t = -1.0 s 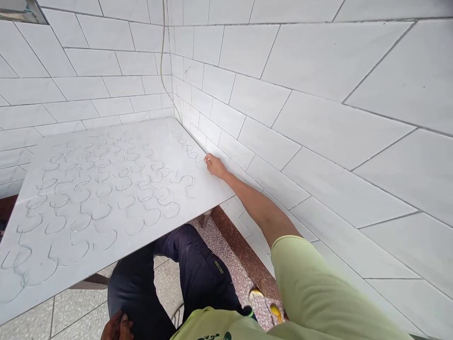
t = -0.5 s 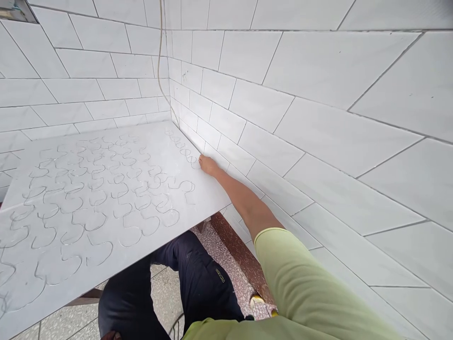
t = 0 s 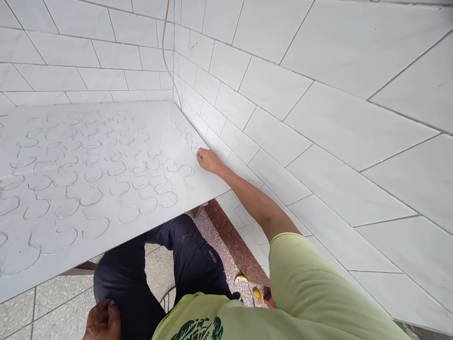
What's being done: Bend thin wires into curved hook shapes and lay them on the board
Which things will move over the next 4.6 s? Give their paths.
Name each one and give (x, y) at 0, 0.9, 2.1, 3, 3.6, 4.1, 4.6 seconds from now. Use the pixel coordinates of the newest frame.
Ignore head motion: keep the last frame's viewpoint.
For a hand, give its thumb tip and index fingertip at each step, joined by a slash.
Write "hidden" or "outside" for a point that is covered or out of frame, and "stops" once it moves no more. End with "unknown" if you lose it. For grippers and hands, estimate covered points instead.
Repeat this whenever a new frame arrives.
thin curved wire hook: (188, 177) (188, 177) (191, 182) (198, 185) (193, 193) (160, 261) (154, 262)
left hand: (113, 301)/(110, 305) (111, 304)/(110, 307) (110, 303)/(110, 307) (111, 303)/(110, 306) (123, 296)/(121, 294) (138, 264)/(142, 248) (138, 270)/(150, 266)
right hand: (200, 157)/(198, 157) (194, 172)/(195, 173) (191, 176)/(193, 174) (202, 183)/(202, 187) (195, 191)/(197, 192) (176, 249)/(180, 248) (170, 254)/(174, 251)

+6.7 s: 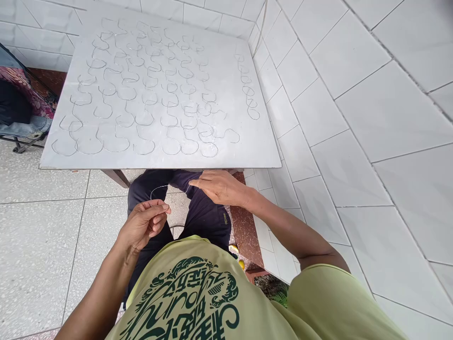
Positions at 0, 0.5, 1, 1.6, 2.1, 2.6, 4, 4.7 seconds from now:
thin curved wire hook: (168, 189) (172, 194) (178, 194) (184, 218) (189, 213) (184, 204) (175, 192) (177, 190)
left hand: (170, 207)/(168, 212) (172, 216)/(171, 223) (173, 201)/(177, 204) (181, 206)/(179, 221) (178, 206)/(178, 217) (181, 213)/(178, 200) (179, 203)/(175, 191) (174, 202)/(176, 195)
right hand: (202, 186)/(190, 187) (211, 194)/(192, 187) (197, 186)/(189, 195) (180, 205)/(174, 197) (178, 203)/(172, 199) (183, 193)/(184, 197) (185, 198)/(176, 197) (188, 194)/(175, 191)

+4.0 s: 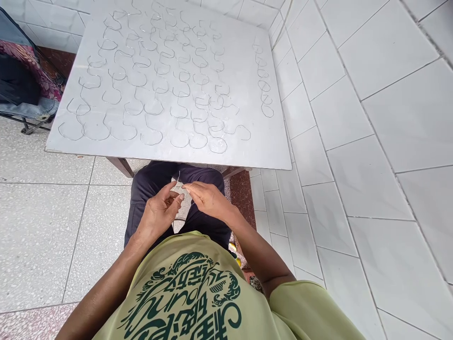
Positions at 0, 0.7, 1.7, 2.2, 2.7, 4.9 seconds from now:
thin curved wire hook: (180, 185) (181, 184) (196, 203) (190, 189) (190, 194) (278, 117)
left hand: (183, 197)/(180, 184) (179, 196)/(180, 189) (185, 200)/(190, 197) (179, 194)/(183, 191) (184, 198)/(188, 200) (144, 203)/(143, 202)
right hand: (189, 192)/(180, 190) (192, 189)/(180, 185) (195, 185)/(189, 184) (195, 189)/(190, 187) (191, 196)/(189, 204) (278, 114)/(271, 115)

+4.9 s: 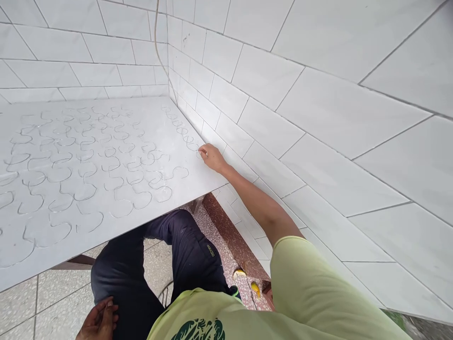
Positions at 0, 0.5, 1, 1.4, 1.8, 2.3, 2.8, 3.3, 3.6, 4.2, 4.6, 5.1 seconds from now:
thin S-shaped wire: (177, 172) (187, 181) (191, 191) (191, 208) (182, 231) (162, 249) (161, 253) (163, 262) (167, 275) (162, 291) (149, 278) (146, 260)
left hand: (112, 303)/(112, 302) (115, 305)/(114, 302) (116, 303)/(116, 301) (132, 290)/(131, 286) (163, 253)/(169, 242) (159, 247)/(164, 246) (159, 253)/(163, 253) (161, 264)/(167, 264) (162, 278)/(168, 283) (156, 286)/(160, 291) (143, 274)/(148, 276) (140, 273)/(146, 274)
right hand: (200, 153)/(197, 154) (192, 199)/(189, 189) (202, 199)/(195, 199) (199, 206)/(198, 208) (185, 231)/(185, 235) (175, 238)/(173, 243) (168, 242)/(171, 246) (172, 234)/(169, 241) (168, 258)/(157, 266) (164, 267)/(177, 263) (166, 263)/(170, 269) (162, 272)/(158, 288)

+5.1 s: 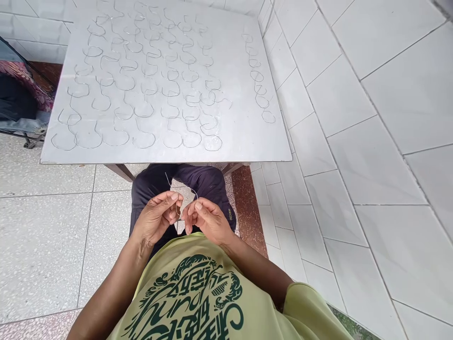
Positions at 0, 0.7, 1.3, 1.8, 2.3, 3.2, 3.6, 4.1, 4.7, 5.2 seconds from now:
thin S-shaped wire: (184, 189) (186, 216) (190, 216) (193, 215) (199, 220) (187, 213) (188, 205) (173, 207) (182, 212) (184, 198)
left hand: (178, 196)/(181, 200) (178, 204)/(179, 214) (186, 208)/(185, 216) (190, 212)/(194, 209) (192, 218)/(193, 225) (186, 205)/(184, 217) (181, 197)/(185, 196) (171, 197)/(176, 202) (180, 206)/(178, 216) (183, 207)/(184, 214)
right hand: (199, 205)/(190, 215) (200, 198)/(211, 222) (199, 207)/(216, 224) (197, 207)/(213, 222) (194, 209)/(190, 208) (197, 200)/(191, 207) (192, 208)/(189, 216) (180, 217)/(173, 209) (177, 196)/(179, 201) (179, 184)/(179, 191)

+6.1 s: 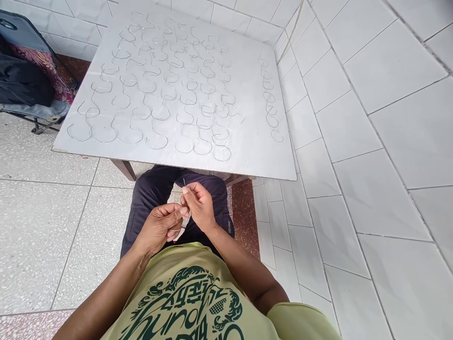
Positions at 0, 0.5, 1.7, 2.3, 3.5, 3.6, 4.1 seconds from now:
thin S-shaped wire: (185, 202) (184, 203) (175, 201) (179, 187) (180, 198) stops
left hand: (186, 210)/(185, 218) (185, 208)/(185, 216) (177, 203)/(179, 206) (170, 197)/(176, 193) (176, 204)/(179, 202) (176, 206)/(181, 200) (178, 208)/(183, 204)
right hand: (183, 188)/(185, 196) (183, 188)/(182, 198) (180, 211)/(185, 225) (185, 205)/(191, 215) (186, 205)/(181, 206) (188, 206)/(180, 204) (190, 206)/(179, 203)

